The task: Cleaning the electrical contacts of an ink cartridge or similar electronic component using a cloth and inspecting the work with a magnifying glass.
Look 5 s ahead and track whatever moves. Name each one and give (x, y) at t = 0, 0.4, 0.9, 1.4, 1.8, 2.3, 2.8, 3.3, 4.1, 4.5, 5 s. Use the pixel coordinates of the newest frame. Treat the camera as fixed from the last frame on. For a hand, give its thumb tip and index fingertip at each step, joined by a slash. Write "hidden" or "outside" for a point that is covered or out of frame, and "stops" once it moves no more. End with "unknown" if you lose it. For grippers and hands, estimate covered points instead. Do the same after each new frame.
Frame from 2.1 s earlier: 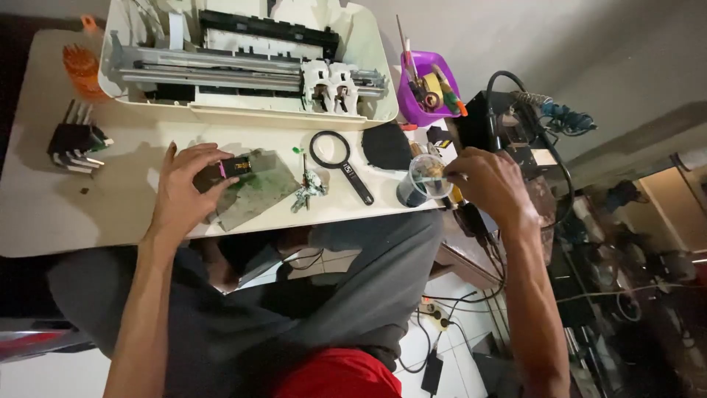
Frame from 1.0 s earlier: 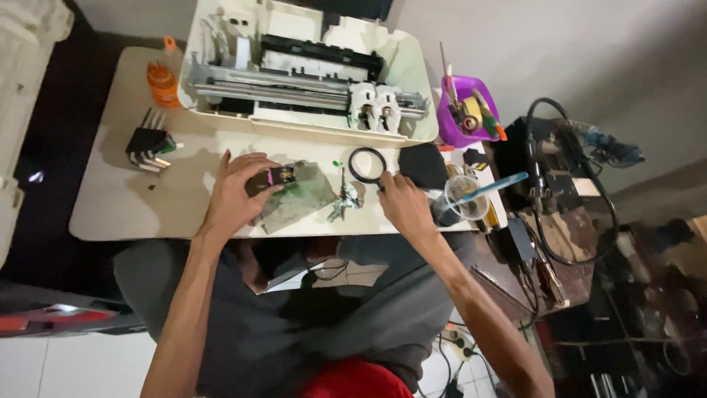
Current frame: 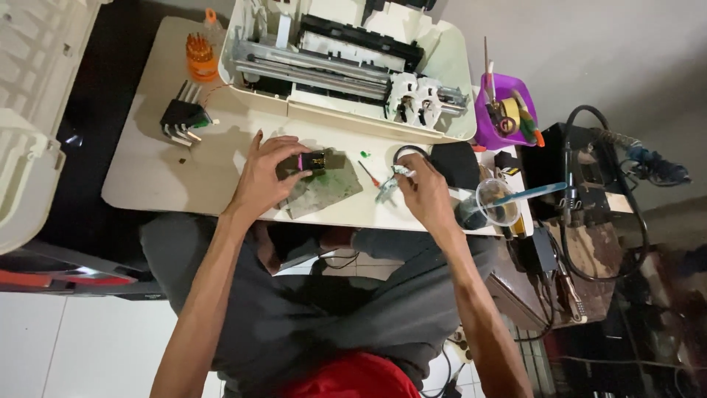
crumpled ink-stained tissue: (390, 185) (377, 191) (383, 183) (377, 169) (357, 150) (364, 172) (368, 156) (359, 165) (338, 173) (338, 160) (327, 155)
small orange screwdriver: (374, 181) (377, 167) (383, 158) (377, 157) hidden hidden hidden hidden (388, 160) stops
right hand: (401, 176)/(398, 162) (388, 186)/(378, 179) (386, 191)/(383, 173) (381, 173)/(380, 167) (368, 155)/(360, 146) (377, 172)/(366, 170) (374, 155)/(367, 145) (367, 165)/(361, 151) (343, 179)/(343, 165) (342, 169)/(348, 169) (330, 169)/(327, 164)

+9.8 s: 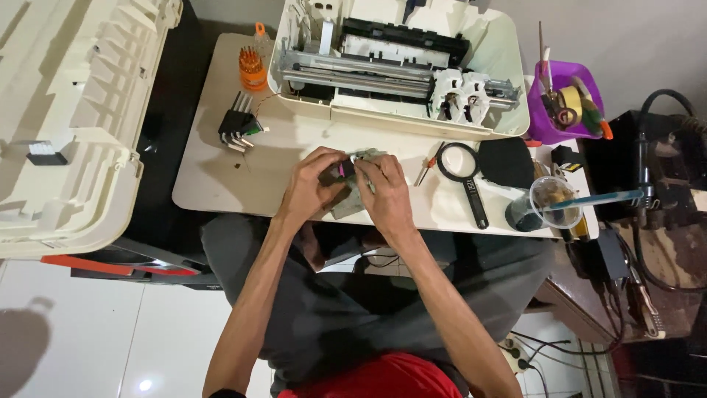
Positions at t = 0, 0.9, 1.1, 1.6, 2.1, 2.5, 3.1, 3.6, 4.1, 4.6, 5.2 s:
black ink cartridge with pink label: (337, 171) (342, 170) (339, 171) (338, 172) (342, 169) (345, 166) (343, 170) (353, 168) stops
crumpled ink-stained tissue: (357, 158) (375, 163) (358, 160) (354, 161) (348, 171) (383, 170) (360, 165) (373, 157) (392, 165) (362, 166) (371, 171)
left hand: (345, 181)/(349, 159) (348, 180)/(351, 156) (351, 181)/(351, 158) (349, 180)/(348, 163) (347, 181)/(348, 160) (354, 178)/(349, 155) (349, 175)/(356, 156) (357, 179)/(360, 158) (358, 179)/(360, 156) (357, 181)/(362, 157) (357, 182)/(365, 160)
right hand: (359, 168)/(356, 165) (378, 172)/(378, 166) (364, 167)/(361, 165) (355, 170)/(353, 169) (351, 178)/(350, 176) (385, 167)/(383, 162) (366, 167)/(363, 165) (378, 162)/(378, 156) (396, 163)/(393, 159) (371, 173)/(364, 168) (378, 179)/(372, 178)

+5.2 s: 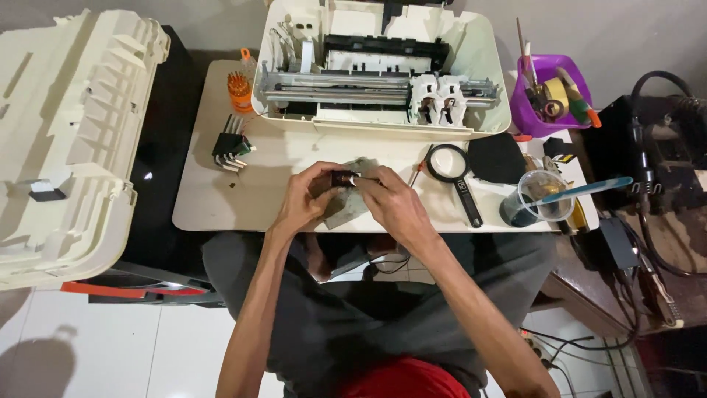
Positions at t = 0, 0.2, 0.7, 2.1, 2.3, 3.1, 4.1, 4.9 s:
crumpled ink-stained tissue: (356, 179) (367, 171) (353, 176) (376, 174) (377, 172) (350, 175) (381, 160) (353, 187)
right hand: (363, 186)/(357, 187) (378, 177)/(371, 172) (363, 187)/(354, 185) (381, 173)/(377, 160) (381, 170)/(378, 153) (358, 178)/(351, 168) (376, 167)/(380, 156) (361, 187)/(355, 180)

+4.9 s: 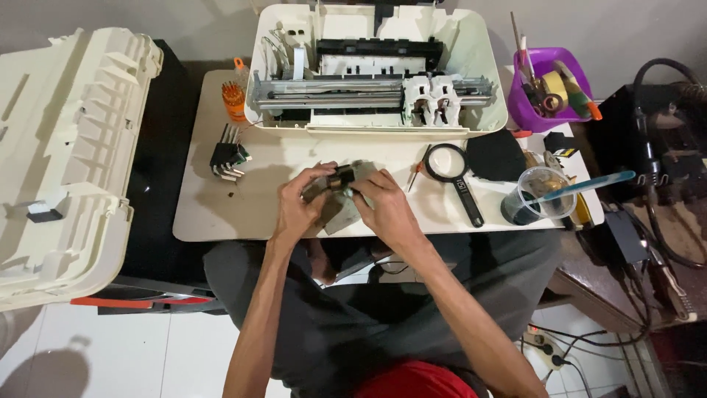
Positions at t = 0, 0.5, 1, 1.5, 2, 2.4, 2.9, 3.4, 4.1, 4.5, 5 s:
crumpled ink-stained tissue: (349, 192) (347, 178) (372, 175) (346, 173) (377, 170) (355, 173) (343, 185) (371, 168) (370, 172) (369, 180) (377, 179)
right hand: (356, 192)/(350, 185) (353, 181)/(349, 174) (368, 184)/(373, 180) (351, 184)/(347, 178) (376, 176)/(375, 178) (354, 180)/(357, 176) (349, 186)/(347, 183) (372, 176)/(373, 181) (369, 179)/(369, 174) (368, 186)/(368, 170) (378, 188)/(381, 177)

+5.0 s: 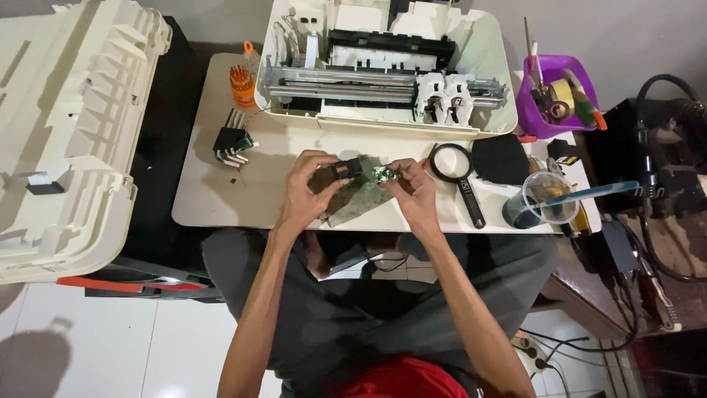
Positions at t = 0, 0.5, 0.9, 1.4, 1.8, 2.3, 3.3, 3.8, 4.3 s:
crumpled ink-stained tissue: (384, 174) (360, 175) (354, 176) (357, 175) (348, 180) (378, 158) (361, 181) (351, 174) (344, 167)
left hand: (345, 177)/(338, 160) (345, 177)/(331, 167) (346, 175)/(330, 169) (345, 174)/(331, 170) (344, 174)/(332, 171) (339, 173)/(333, 163) (346, 183)/(336, 140) (350, 190)/(345, 153) (344, 194)/(344, 158)
right hand: (385, 182)/(389, 171) (365, 180)/(360, 172) (358, 183)/(357, 174) (360, 183)/(354, 177) (353, 190)/(344, 184) (383, 165)/(383, 159) (364, 183)/(364, 174) (356, 183)/(348, 174) (350, 177)/(345, 172)

